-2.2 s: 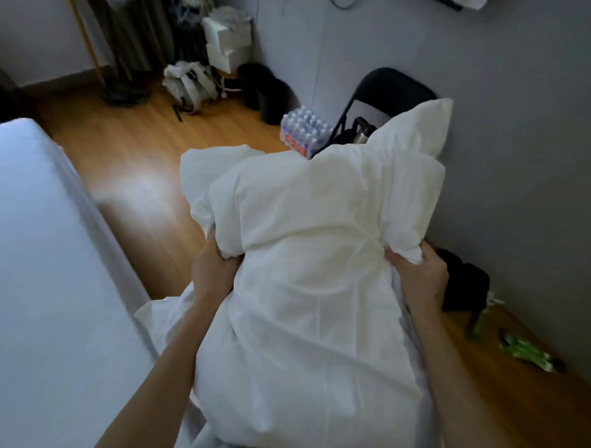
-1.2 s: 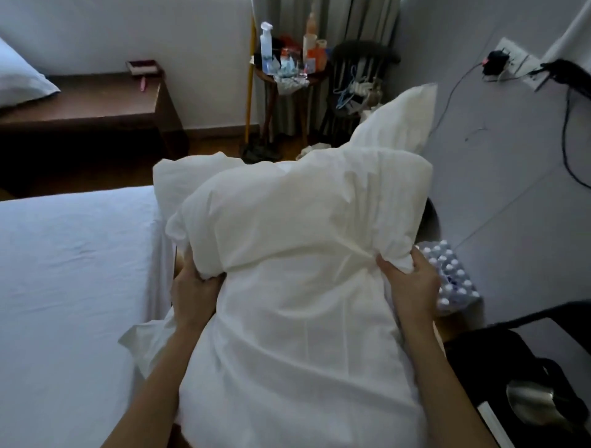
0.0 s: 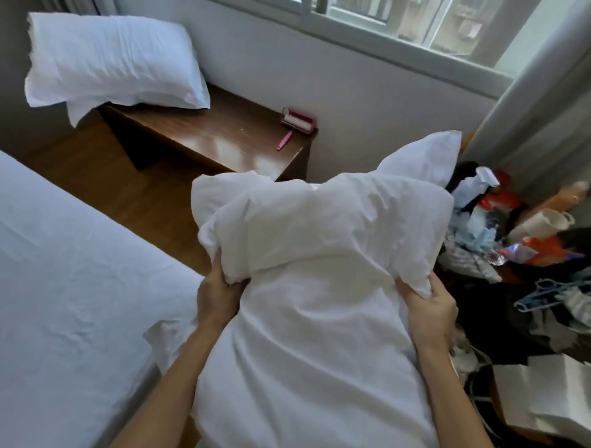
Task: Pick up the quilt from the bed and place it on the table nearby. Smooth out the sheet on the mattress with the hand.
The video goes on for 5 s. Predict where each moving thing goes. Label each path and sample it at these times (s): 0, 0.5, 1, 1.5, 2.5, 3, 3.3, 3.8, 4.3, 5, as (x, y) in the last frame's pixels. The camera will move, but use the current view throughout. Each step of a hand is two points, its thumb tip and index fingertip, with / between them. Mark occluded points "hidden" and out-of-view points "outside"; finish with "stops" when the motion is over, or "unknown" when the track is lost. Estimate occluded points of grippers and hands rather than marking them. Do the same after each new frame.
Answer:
white quilt: (319, 305) (256, 223) (202, 195) (184, 110) (224, 113) (232, 116) (234, 115) (218, 97) (204, 117) (204, 117)
left hand: (249, 272)/(217, 236) (189, 139)/(156, 126) (123, 101)/(86, 91) outside (126, 21)/(118, 11) (169, 23)/(168, 17) (169, 26)/(166, 14) (167, 27)/(170, 15) (216, 111)/(231, 108) (283, 226)/(289, 237)
right hand: (397, 275)/(410, 262) (286, 114)/(290, 108) (202, 60)/(203, 53) outside (193, 20)/(212, 15) (182, 25)/(201, 20) (184, 28)/(199, 24) (177, 47)/(189, 45) (215, 128)/(230, 132) (230, 252)/(230, 267)

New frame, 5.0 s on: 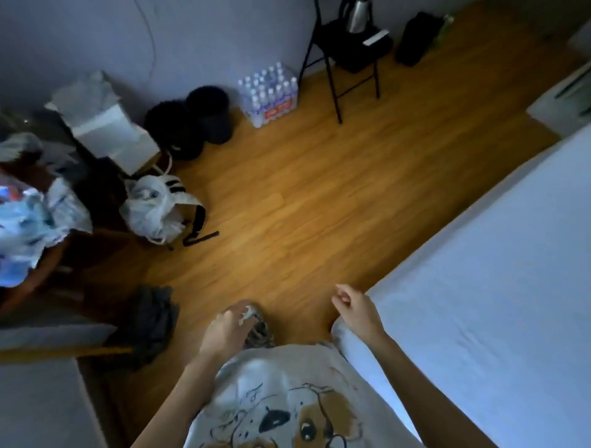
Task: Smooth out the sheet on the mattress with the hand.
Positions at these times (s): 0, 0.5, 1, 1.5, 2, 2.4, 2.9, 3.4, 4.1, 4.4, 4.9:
left hand: (251, 315)/(251, 300) (313, 211)/(317, 204) (431, 167)/(435, 170) (508, 182)/(511, 191) (528, 222)/(528, 234) (472, 273)/(480, 286) (516, 350)/(531, 359) (524, 392)/(543, 404) (437, 372)/(452, 391) (426, 352)/(439, 370) (455, 322)/(468, 338)
right hand: (332, 297)/(334, 285) (369, 253)/(373, 252) (459, 203)/(452, 208) (491, 228)/(491, 239) (498, 243)/(495, 256) (470, 310)/(470, 320) (505, 356)/(510, 376) (512, 406)/(521, 430) (438, 388)/(439, 410) (420, 369)/(419, 390) (457, 360)/(454, 383)

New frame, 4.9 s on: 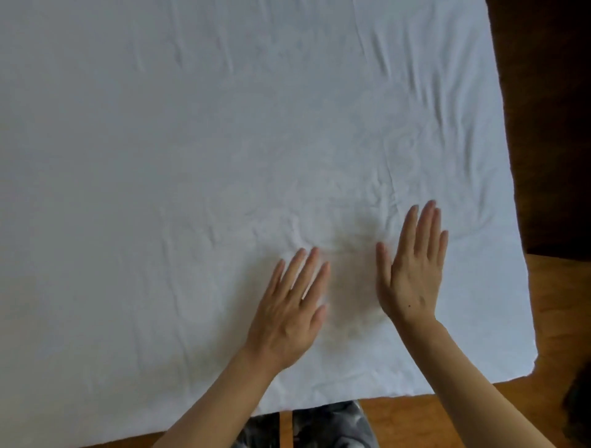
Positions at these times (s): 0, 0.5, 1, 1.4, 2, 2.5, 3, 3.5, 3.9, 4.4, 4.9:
left hand: (325, 296)/(322, 257) (283, 324)/(262, 287) (329, 309)/(312, 265) (421, 310)/(413, 264) (254, 280)/(255, 250) outside outside (21, 331)/(27, 294) outside outside outside
right hand: (384, 237)/(418, 205) (347, 304)/(362, 269) (385, 255)/(406, 218) (440, 271)/(462, 241) (307, 250)/(332, 216) outside outside (67, 334)/(105, 299) outside outside outside

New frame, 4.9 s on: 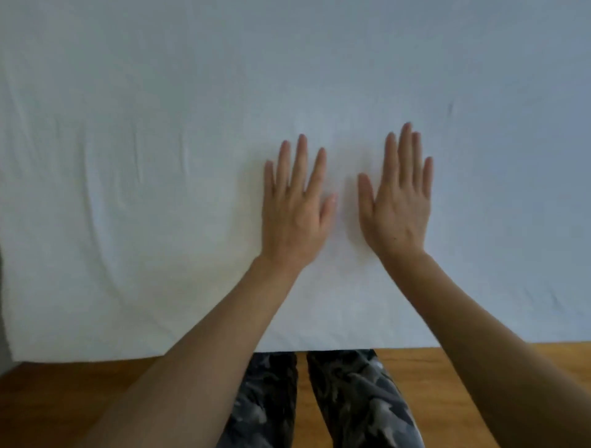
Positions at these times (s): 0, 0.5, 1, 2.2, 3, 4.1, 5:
left hand: (330, 191)/(316, 151) (256, 154)/(247, 114) (13, 232)/(1, 199) (24, 361)/(8, 317) unknown
right hand: (365, 172)/(396, 137) (311, 155)/(341, 118) (11, 243)/(31, 207) outside/(44, 348) unknown

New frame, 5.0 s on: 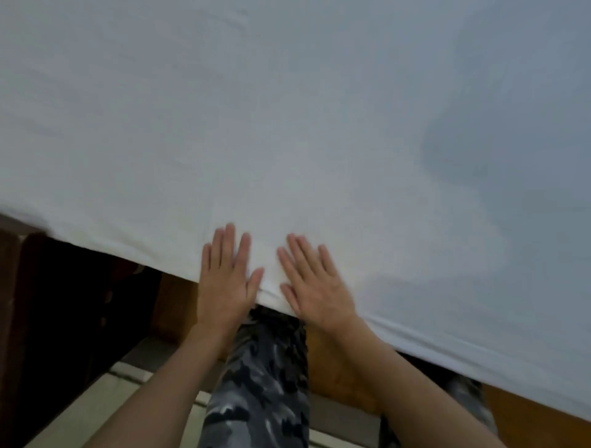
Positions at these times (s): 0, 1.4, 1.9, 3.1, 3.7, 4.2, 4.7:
left hand: (259, 263)/(242, 228) (43, 50)/(20, 13) outside (231, 270)/(239, 235) (479, 158)/(493, 112) (439, 361)/(463, 336) outside
right hand: (285, 279)/(285, 243) (60, 87)/(63, 49) outside (242, 297)/(251, 264) (504, 186)/(537, 164) (454, 352)/(468, 329) outside

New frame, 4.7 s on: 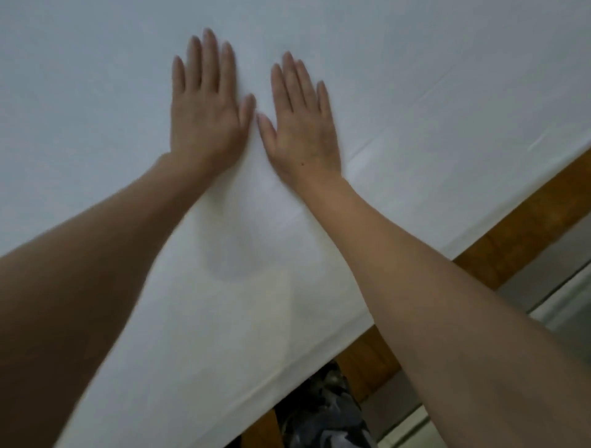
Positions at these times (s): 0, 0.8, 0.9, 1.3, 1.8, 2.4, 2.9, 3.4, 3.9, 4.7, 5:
left hand: (244, 89)/(216, 37) (341, 320)/(339, 271) (265, 308)/(257, 259) outside outside outside outside outside outside outside outside
right hand: (265, 114)/(284, 69) (355, 271)/(380, 234) (304, 265)/(325, 224) outside outside outside outside outside outside outside outside

